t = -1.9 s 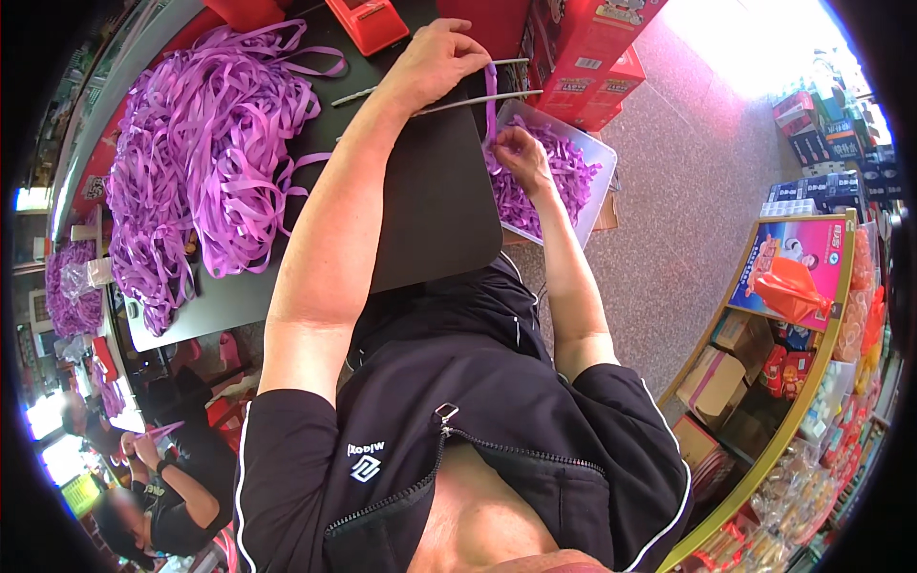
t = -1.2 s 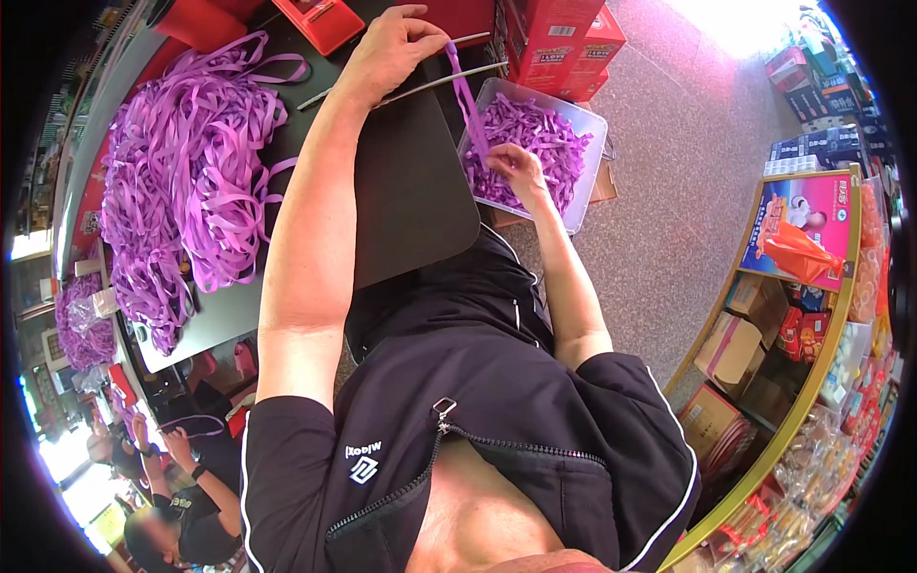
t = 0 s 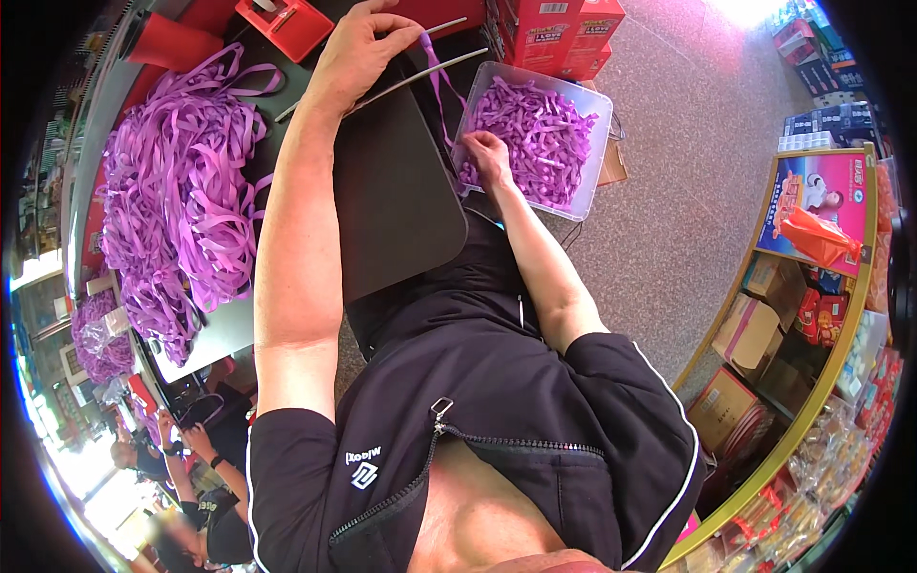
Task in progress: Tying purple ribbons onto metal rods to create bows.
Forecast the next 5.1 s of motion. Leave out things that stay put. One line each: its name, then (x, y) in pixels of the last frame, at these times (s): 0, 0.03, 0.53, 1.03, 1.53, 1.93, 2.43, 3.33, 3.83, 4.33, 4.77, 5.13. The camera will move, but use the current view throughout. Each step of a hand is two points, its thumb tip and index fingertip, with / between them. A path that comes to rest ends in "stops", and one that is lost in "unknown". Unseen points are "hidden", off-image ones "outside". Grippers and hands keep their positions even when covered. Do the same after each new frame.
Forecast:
purple ribbon: (437, 86) (433, 87) (443, 90) (451, 99) (469, 129) (510, 150) (524, 156) outside outside (448, 52) (460, 76) (472, 100)
left hand: (417, 30)/(419, 26) (414, 31)/(416, 27) (413, 32)/(416, 28) (415, 29)/(415, 27) (419, 27)/(418, 27) (431, 25)/(433, 23) (433, 23)/(431, 23) (434, 31)/(438, 30) (423, 50)/(428, 38) (420, 53)/(422, 43) (419, 48)/(433, 29) (424, 41)/(439, 22)
right hand: (462, 137)/(465, 139) (462, 135)/(463, 138) (458, 133)/(466, 129) (479, 164)/(479, 157) (517, 235)/(514, 230) (570, 280)/(563, 273) (585, 337)/(559, 290) unknown

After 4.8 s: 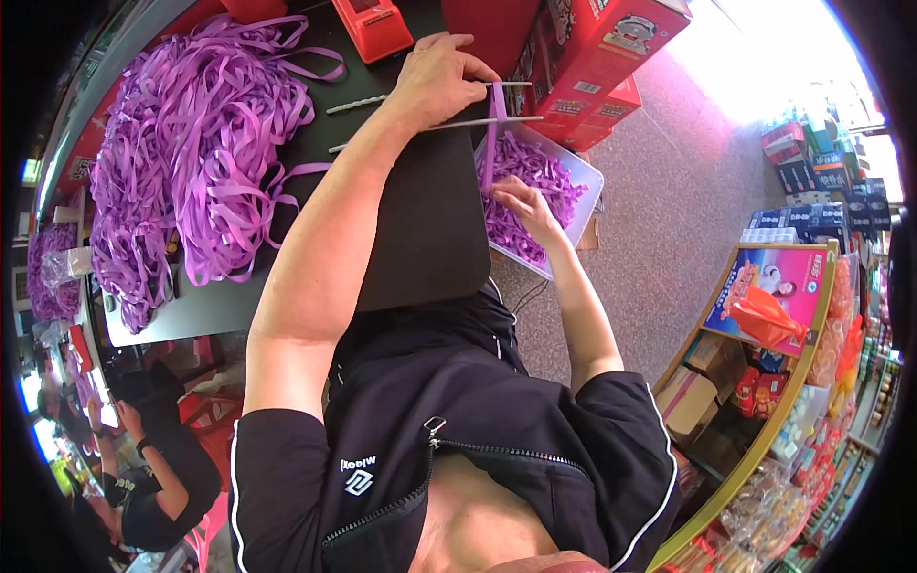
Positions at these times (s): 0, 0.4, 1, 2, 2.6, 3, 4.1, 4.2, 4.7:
purple ribbon: (494, 126) (509, 154) (525, 82) (502, 106) (500, 119) (499, 122) (501, 105) (498, 104) (491, 111)
left hand: (476, 91)/(492, 78) (482, 86)/(498, 73) (482, 88)/(498, 73) (478, 89)/(494, 72) (482, 62)/(498, 66) (515, 86)/(518, 103) (443, 61)/(509, 74) (443, 61)/(510, 73) (433, 55)/(504, 65)
right hand: (497, 196)/(490, 191) (528, 250)/(520, 238) (584, 40)/(539, 38) (517, 131)/(501, 135) (535, 112)/(506, 131) (539, 105)/(509, 124) outside outside/(400, 2) outside

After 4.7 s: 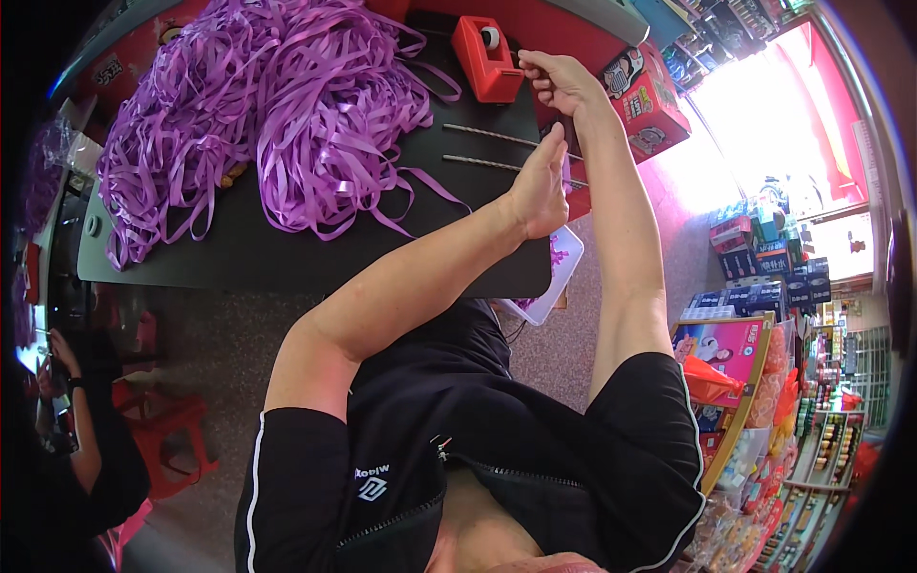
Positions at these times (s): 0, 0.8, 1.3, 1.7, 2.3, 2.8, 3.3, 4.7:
left hand: (559, 121)/(572, 142) (561, 123)/(600, 136) (553, 121)/(598, 138) (549, 120)/(594, 137) (572, 142)/(589, 158) (571, 158)/(580, 164) (573, 164)/(579, 165) (564, 147)/(566, 149)
right hand: (522, 52)/(526, 66) (516, 76)/(513, 87) (513, 79)/(513, 87) (505, 78)/(513, 90) (605, 154)/(583, 155) (597, 168)/(579, 158) (596, 178)/(581, 164) (584, 166)/(576, 164)

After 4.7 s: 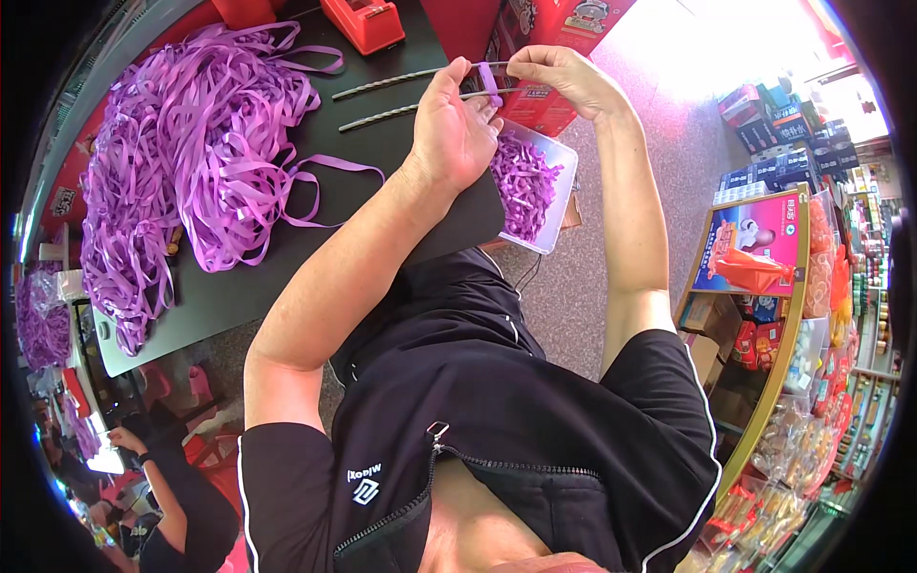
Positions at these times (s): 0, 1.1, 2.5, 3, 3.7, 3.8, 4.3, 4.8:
left hand: (462, 60)/(482, 60) (452, 58)/(486, 71) (450, 60)/(480, 69) (441, 65)/(481, 69) (440, 63)/(477, 71) (441, 63)/(479, 71) (447, 60)/(486, 84) (448, 49)/(491, 89)
right hand: (511, 69)/(505, 71) (483, 76)/(491, 86) (512, 68)/(496, 79) (480, 85)/(456, 85) (496, 75)/(493, 86) (498, 72)/(496, 85) (521, 62)/(511, 86) (508, 77)/(497, 87)

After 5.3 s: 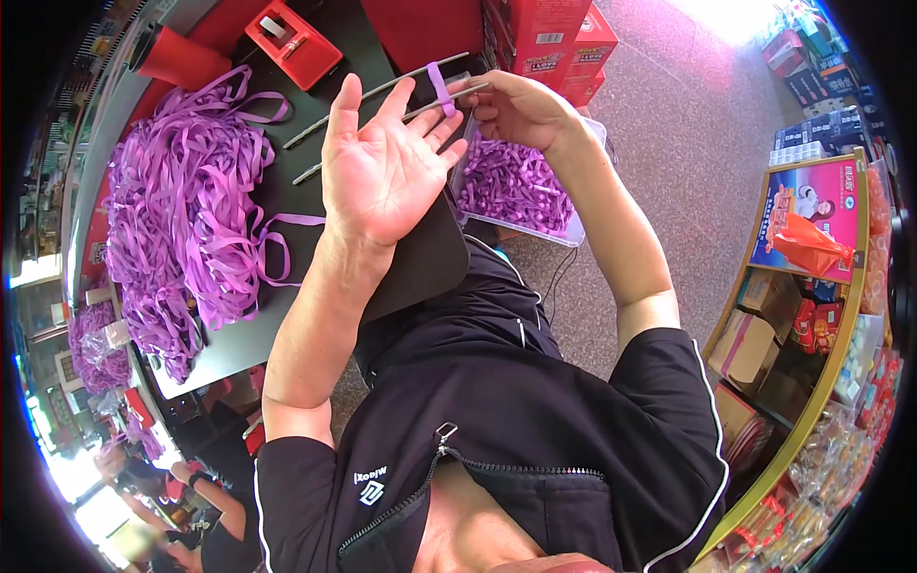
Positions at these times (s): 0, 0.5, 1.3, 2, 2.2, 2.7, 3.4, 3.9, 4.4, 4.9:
purple ribbon: (441, 89) (442, 89) (444, 88) (442, 89) (436, 88) (441, 79) (464, 77) (459, 85) (526, 83) hidden
right hand: (475, 79)/(450, 90) (478, 58)/(452, 84) (448, 97)/(436, 102) (441, 98)/(423, 93) (500, 62)/(492, 70) (459, 84)/(468, 80) (460, 74)/(463, 81) (462, 39)/(446, 56) (511, 47)/(500, 50) (562, 114)/(559, 100)

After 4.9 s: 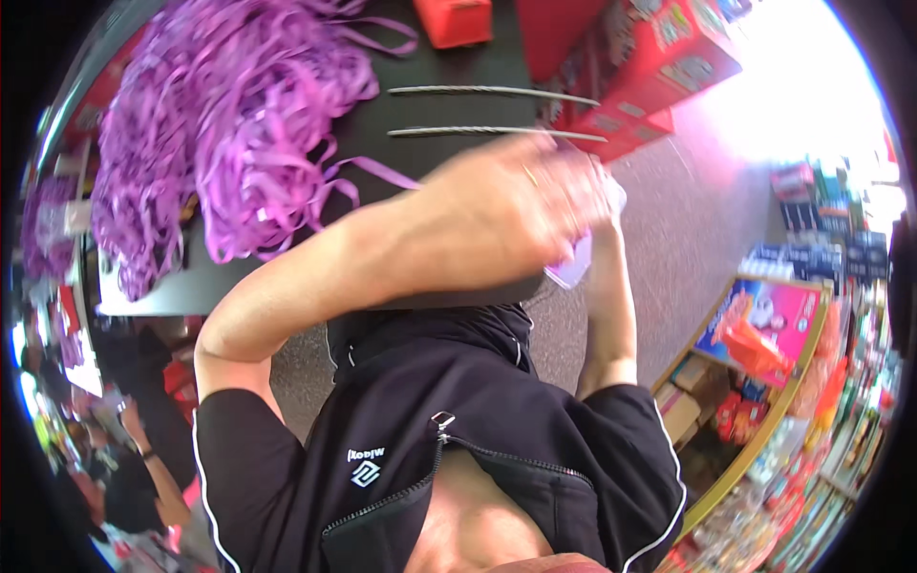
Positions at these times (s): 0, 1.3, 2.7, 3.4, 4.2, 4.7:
purple ribbon: (365, 165) (409, 158) (593, 107) (578, 114) (575, 114) (564, 119)
left hand: (575, 256)/(613, 210) (309, 331)/(297, 330) (583, 91)/(580, 85) (589, 98)/(587, 91) (583, 93)/(576, 91) (578, 94)/(569, 91)
right hand: (612, 175)/(611, 160) (534, 148)/(522, 145) (609, 115)/(599, 111) (591, 115)/(585, 111) (589, 114)/(575, 103) (545, 147)/(548, 146)

